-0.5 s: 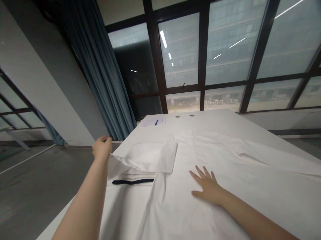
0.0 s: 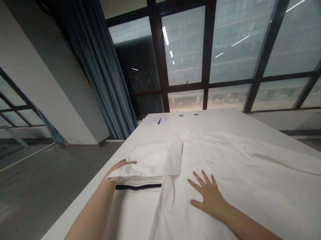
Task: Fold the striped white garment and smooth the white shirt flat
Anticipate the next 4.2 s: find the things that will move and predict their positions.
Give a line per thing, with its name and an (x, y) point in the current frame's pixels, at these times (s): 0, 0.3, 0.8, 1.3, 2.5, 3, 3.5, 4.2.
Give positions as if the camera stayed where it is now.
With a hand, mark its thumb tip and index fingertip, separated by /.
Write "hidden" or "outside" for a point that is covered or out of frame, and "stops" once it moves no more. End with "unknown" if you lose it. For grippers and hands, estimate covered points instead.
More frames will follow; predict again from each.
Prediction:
white shirt: (200, 170) (195, 165) (194, 158) (195, 152) (194, 153) (207, 153) (203, 148) (193, 150)
white button-up shirt: (139, 181) (139, 181) (139, 181) (139, 181) (139, 181) (139, 181) (139, 181) (126, 165)

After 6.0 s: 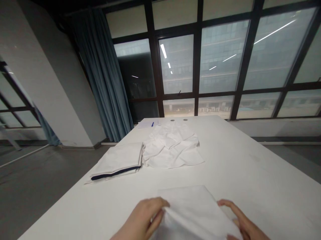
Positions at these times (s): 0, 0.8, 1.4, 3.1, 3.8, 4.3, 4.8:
white button-up shirt: (191, 213) (180, 180) (176, 167) (169, 191) (179, 188) (186, 186) (185, 181)
left hand: (162, 197)/(169, 194) (165, 170)/(170, 166) (174, 179)/(169, 168) outside/(151, 215) (194, 219)/(187, 187) (160, 159)/(161, 162) unknown
right hand: (220, 210)/(214, 189) (196, 171)/(190, 167) (183, 174)/(185, 174) outside/(198, 213) unknown

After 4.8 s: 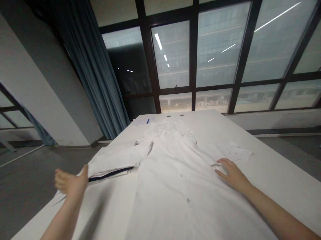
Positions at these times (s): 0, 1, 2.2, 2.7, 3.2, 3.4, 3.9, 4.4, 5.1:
white button-up shirt: (178, 183) (192, 170) (200, 148) (200, 140) (200, 141) (205, 141) (208, 144) stops
white garment: (113, 164) (113, 164) (113, 164) (113, 164) (113, 164) (113, 164) (113, 164) (112, 160) (118, 156)
right hand: (216, 170)/(216, 163) (210, 148)/(206, 148) (205, 142)/(207, 134) (211, 148)/(212, 142) (213, 149)/(211, 143) (217, 153)/(216, 146) (204, 164)/(202, 154) (196, 173)/(193, 161) (135, 158)/(131, 163)

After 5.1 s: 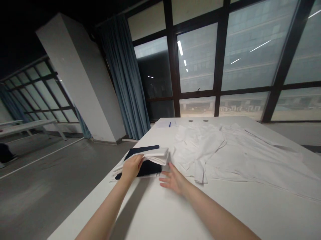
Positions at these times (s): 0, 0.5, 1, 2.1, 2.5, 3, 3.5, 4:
white garment: (149, 157) (221, 225) (231, 237) (202, 181) (203, 183) (209, 192) (209, 197) (217, 204)
right hand: (170, 162)/(163, 166) outside/(257, 214) outside (218, 150)/(214, 149) (205, 157)/(207, 150) (214, 190)/(215, 178) unknown

